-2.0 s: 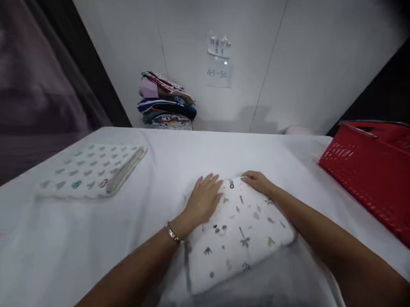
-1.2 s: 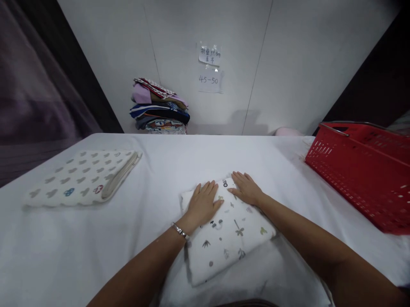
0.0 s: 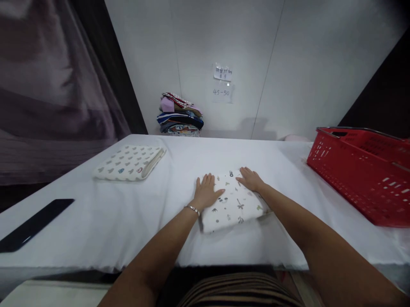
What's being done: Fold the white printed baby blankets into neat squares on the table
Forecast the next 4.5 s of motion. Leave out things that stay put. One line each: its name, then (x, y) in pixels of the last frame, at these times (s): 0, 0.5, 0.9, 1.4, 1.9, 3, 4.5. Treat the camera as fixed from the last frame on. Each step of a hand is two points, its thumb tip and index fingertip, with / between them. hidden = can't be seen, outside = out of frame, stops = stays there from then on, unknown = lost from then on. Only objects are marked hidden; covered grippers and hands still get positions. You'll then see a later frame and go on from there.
right hand: (236, 178)/(239, 170) (238, 188)/(240, 178) (238, 185)/(240, 177) (254, 182)/(252, 177) (251, 199)/(249, 187) (234, 180)/(236, 172) (244, 178)/(239, 175)

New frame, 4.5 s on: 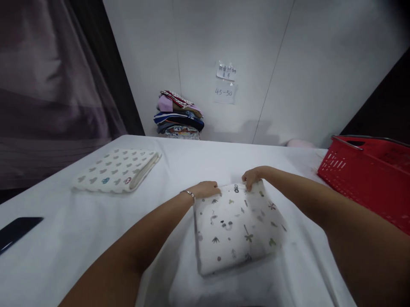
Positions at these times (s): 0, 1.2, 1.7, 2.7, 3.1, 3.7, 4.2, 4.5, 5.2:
white baby blanket with small mixed prints: (237, 226) (229, 208) stops
left hand: (219, 193)/(217, 193) (211, 237)/(217, 234) (213, 240)/(219, 233) (228, 239)/(229, 233) (238, 233)/(234, 236) (236, 238)/(231, 239) (219, 228)/(221, 214) (219, 229)/(221, 214) (218, 223)/(215, 208)
right hand: (250, 192)/(244, 187) (268, 231)/(254, 223) (272, 235)/(258, 226) (265, 241)/(255, 233) (261, 235)/(253, 231) (267, 239)/(258, 234) (262, 238)/(253, 234) (223, 233)/(221, 209) (232, 230)/(234, 209)

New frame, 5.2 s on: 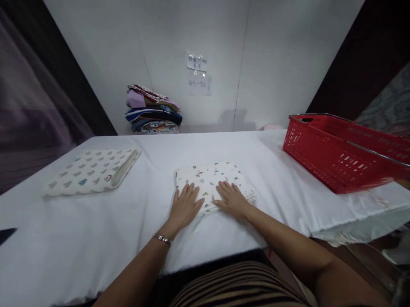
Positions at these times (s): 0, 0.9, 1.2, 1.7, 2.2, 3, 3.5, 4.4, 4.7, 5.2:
left hand: (202, 199)/(198, 188) (202, 198)/(199, 187) (199, 196)/(198, 189) (197, 200)/(195, 191) (204, 175)/(194, 168) (195, 181)/(190, 173) (193, 187)/(193, 181) (180, 220)/(185, 217) (211, 214)/(205, 196) (211, 211)/(204, 196)
right hand: (213, 200)/(215, 186) (247, 189)/(253, 194) (250, 190)/(255, 196) (250, 193)/(255, 199) (213, 175)/(216, 165) (213, 181)/(214, 170) (215, 185)/(213, 176) (223, 210)/(212, 203) (223, 210)/(212, 203) (246, 210)/(240, 196)

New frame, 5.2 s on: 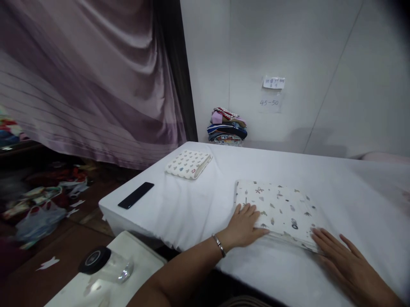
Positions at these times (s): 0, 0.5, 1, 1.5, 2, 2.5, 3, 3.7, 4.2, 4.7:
white baby blanket with small mixed prints: (277, 211) (274, 208) (271, 211) (273, 207) stops
left hand: (270, 232)/(263, 213) (268, 210)/(258, 197) (262, 194)/(252, 183) (252, 211)/(247, 199) (247, 213)/(247, 204) (254, 222)/(254, 215) stops
right hand: (319, 260)/(311, 234) (284, 218)/(282, 206) (284, 196)/(285, 187) (317, 225)/(318, 214) (311, 217)/(318, 227) (336, 233)/(332, 235) (339, 245)/(321, 235) (324, 234)/(329, 239) (328, 240)/(335, 244) (326, 241)/(331, 246)

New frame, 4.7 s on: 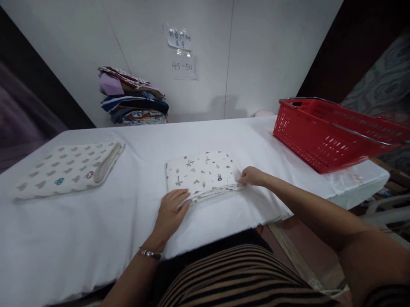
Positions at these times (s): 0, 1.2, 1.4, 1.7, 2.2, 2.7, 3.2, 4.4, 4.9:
left hand: (189, 200)/(190, 194) (188, 201)/(191, 195) (188, 201)/(190, 195) (188, 202)/(191, 195) (188, 201)/(190, 195) (188, 202)/(190, 195) (183, 207)/(187, 198) (168, 194)/(168, 188) (164, 188)/(160, 181)
right hand: (241, 182)/(243, 184) (242, 182)/(247, 182) (243, 180)/(247, 181) (244, 180)/(250, 180) (243, 182)/(246, 181) (239, 176)/(242, 174) (242, 181)/(246, 185) (234, 195)/(226, 182) (234, 195)/(223, 185)

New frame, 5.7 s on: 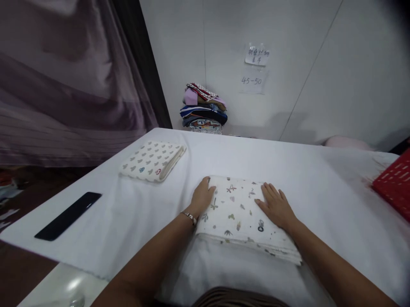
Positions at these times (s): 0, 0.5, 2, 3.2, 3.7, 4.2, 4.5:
left hand: (214, 186)/(209, 177) (214, 186)/(209, 179) (212, 206)/(203, 194) stops
right hand: (256, 199)/(259, 185) (250, 203)/(253, 189) (252, 212)/(252, 200) (268, 195)/(272, 184) (269, 200)/(278, 186) (265, 200)/(268, 184) (253, 212)/(254, 198)

